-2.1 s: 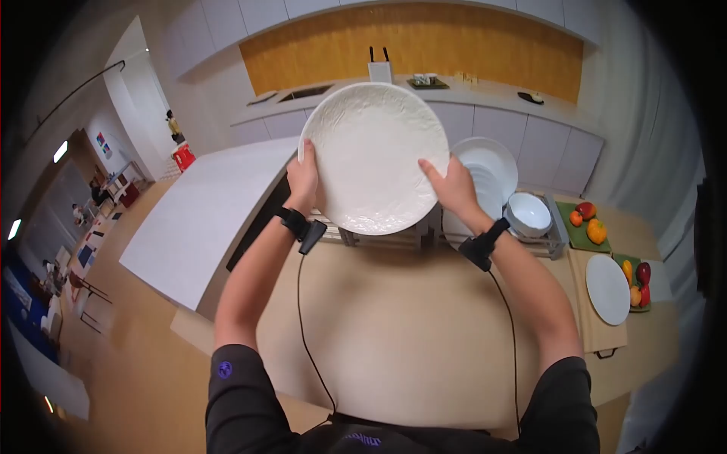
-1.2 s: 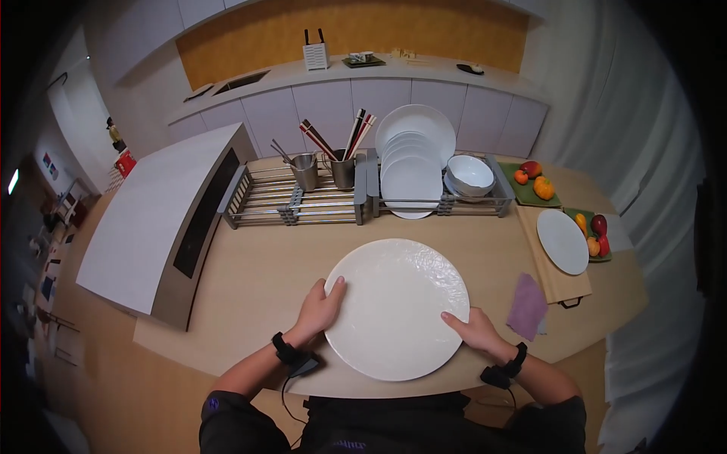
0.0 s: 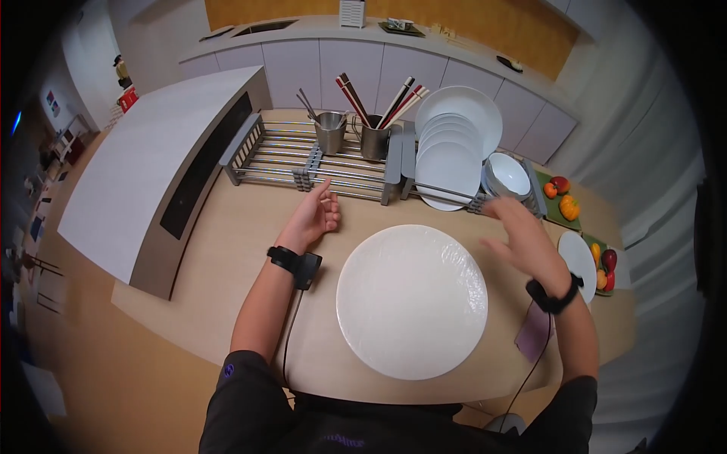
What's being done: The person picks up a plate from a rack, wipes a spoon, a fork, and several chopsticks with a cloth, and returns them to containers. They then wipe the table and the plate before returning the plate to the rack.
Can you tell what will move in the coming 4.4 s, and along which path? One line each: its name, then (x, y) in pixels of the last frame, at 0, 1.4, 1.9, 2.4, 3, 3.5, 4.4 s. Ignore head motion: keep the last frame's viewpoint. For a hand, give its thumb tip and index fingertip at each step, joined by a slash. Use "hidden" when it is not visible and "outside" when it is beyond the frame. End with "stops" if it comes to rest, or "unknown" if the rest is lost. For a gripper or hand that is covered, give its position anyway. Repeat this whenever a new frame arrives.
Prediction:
bunch of black, red and cream chopsticks: (400, 104) (415, 92) (409, 297) stops
bunch of brown and red chopsticks: (354, 101) (354, 101) (354, 101) (354, 101) (354, 101) (354, 81) (432, 247)
left hand: (329, 177)/(331, 199) (315, 183)/(323, 200) stops
right hand: (490, 241)/(491, 211) (434, 92)/(440, 89) (423, 301)/(433, 288) (419, 319)/(428, 292) (348, 142)/(334, 137) (363, 105)/(361, 98) (443, 264)/(461, 266)

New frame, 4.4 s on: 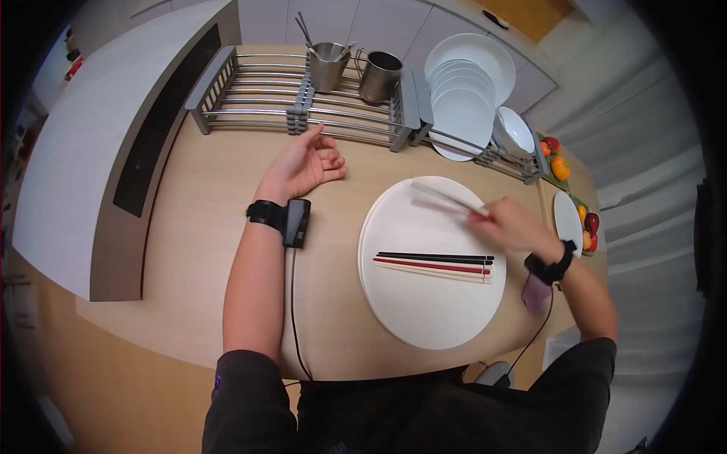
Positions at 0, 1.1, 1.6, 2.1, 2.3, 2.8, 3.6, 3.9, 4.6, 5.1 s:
bunch of brown and red chopsticks: (457, 202) (437, 249) stops
bunch of forks and spoons: (308, 34) (308, 34) (308, 34) (311, 27) (322, 24) (342, 28) (362, 37) (363, 36) (360, 39) (435, 96)
right hand: (474, 222)/(489, 224) (423, 167)/(414, 151) (316, 64)/(293, 53) (329, 54)/(318, 42) (334, 53)/(325, 42) (338, 54)/(332, 45) (353, 62)/(345, 47) (359, 63)/(350, 47) (363, 38)/(363, 34) (461, 111)/(446, 99)

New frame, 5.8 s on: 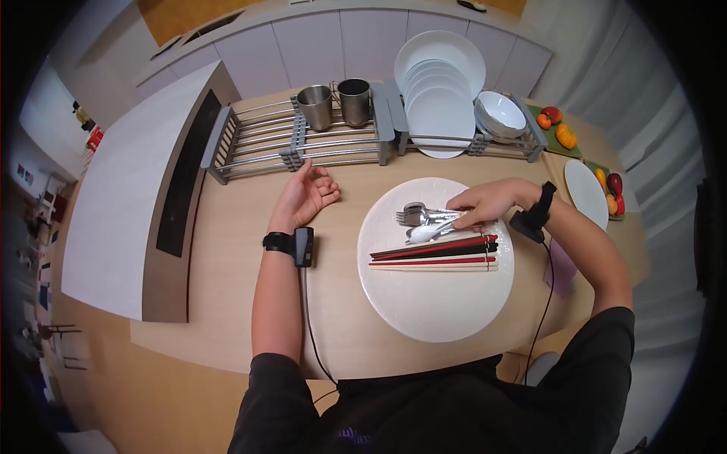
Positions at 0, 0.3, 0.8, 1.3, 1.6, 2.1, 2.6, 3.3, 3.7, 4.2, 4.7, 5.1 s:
purple and gray cloth: (560, 268) (560, 268) (560, 268) (560, 268) (560, 268) (560, 268) (565, 255) (580, 252) (557, 267) (553, 271) (562, 252) (563, 256)
left hand: (309, 158)/(323, 174) (310, 158)/(324, 174) (313, 157)/(327, 173) (319, 158)/(332, 172) stops
right hand: (454, 226)/(460, 229) (462, 220)/(458, 213) (512, 200)/(505, 185) (524, 193)/(510, 201) (519, 200)/(508, 205) (578, 250)/(582, 258) (577, 257)/(588, 252) (594, 251)/(597, 240) (592, 249)/(598, 237) (543, 272)/(548, 267) (597, 257)/(589, 235) (588, 261)/(583, 239)

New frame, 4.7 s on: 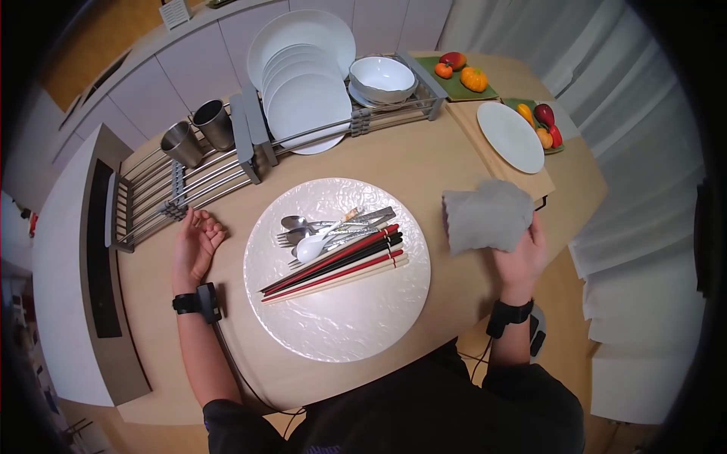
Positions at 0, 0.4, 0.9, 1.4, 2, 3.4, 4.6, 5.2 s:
purple and gray cloth: (488, 217) (492, 220) (463, 251) (431, 288) (358, 301) (411, 255) (393, 288) (382, 298)
left hand: (191, 206)/(205, 215) (190, 208)/(203, 216) (190, 208)/(202, 216) (189, 207)/(202, 215) (190, 208)/(202, 217) (190, 208)/(201, 218) (422, 342)/(433, 321) (438, 368)/(446, 351)
right hand: (534, 215)/(517, 192) (524, 220)/(511, 197) (462, 248)/(455, 223) (460, 254)/(416, 253) (359, 356)/(359, 304) (419, 266)/(426, 241) (383, 326)/(365, 309) (380, 315)/(362, 298)

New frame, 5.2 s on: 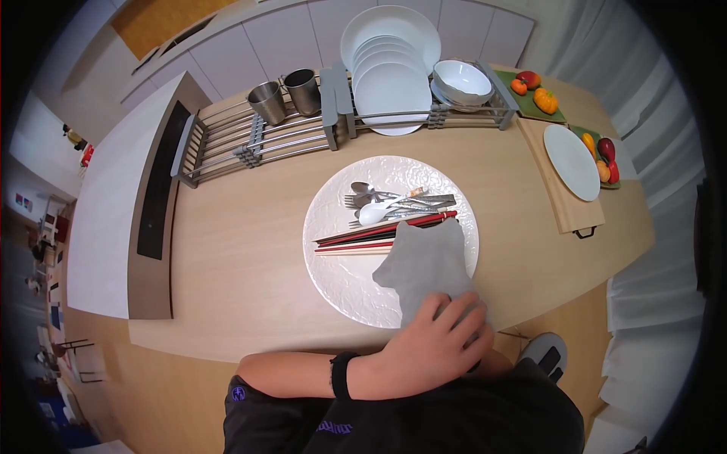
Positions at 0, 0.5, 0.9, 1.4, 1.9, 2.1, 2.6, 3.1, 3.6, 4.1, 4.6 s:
purple and gray cloth: (429, 268) (491, 235) (503, 181) (496, 191) (497, 192) (501, 191) (456, 220) (452, 239) (461, 221) (460, 213) (459, 215)
small white spoon: (386, 207) hidden hidden hidden (396, 183) (389, 176) (427, 183) (450, 217) (449, 213) (451, 214) (455, 214)
left hand: (465, 346)/(477, 328) (389, 206)/(405, 188) (417, 209)/(432, 181) (409, 203)/(433, 188) (405, 182)/(418, 172) (401, 153)/(410, 137) (397, 196)/(388, 194) (432, 238)/(423, 241) (426, 237)/(419, 236) (427, 241)/(416, 239) (433, 244)/(420, 241)
right hand: (423, 284)/(410, 265) (471, 241)/(469, 210) (479, 170)/(475, 147) (467, 189)/(456, 171) (478, 182)/(469, 167) (473, 188)/(465, 174) (419, 233)/(414, 203) (442, 226)/(437, 215) (452, 210)/(448, 202) (463, 204)/(455, 192) (460, 207)/(448, 197)

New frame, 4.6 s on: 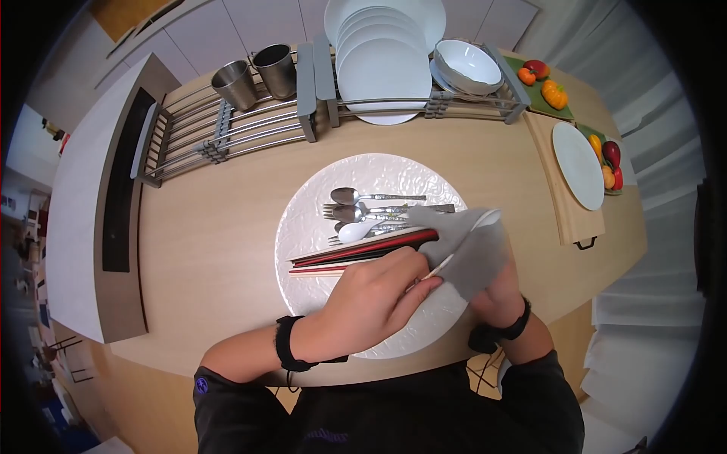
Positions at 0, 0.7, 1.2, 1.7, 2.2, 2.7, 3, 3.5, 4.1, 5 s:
purple and gray cloth: (466, 246) (472, 245) (473, 242) (480, 220) (450, 253) (460, 268) (467, 252) (479, 248) (470, 234) (485, 241)
small white spoon: (461, 244) (443, 260) (445, 255) (442, 187) (474, 254) (483, 247) (482, 234) (476, 244) (450, 237) (451, 268)
left hand: (434, 287)/(418, 282) (402, 277)/(397, 266) (389, 289)/(381, 277) (376, 243)/(389, 242) (429, 293)/(426, 286) (426, 279)/(422, 280) (429, 278)/(422, 279) (426, 281)/(420, 280) (401, 280)/(395, 282) (416, 290)/(401, 292)
right hand: (469, 237)/(453, 220) (459, 267)/(465, 230) (480, 253)/(486, 229) (521, 216)/(478, 185) (441, 274)/(439, 239) (448, 268)/(449, 243) (466, 251)/(463, 228) (493, 237)/(487, 215) (480, 230)/(484, 203) (470, 253)/(476, 234)

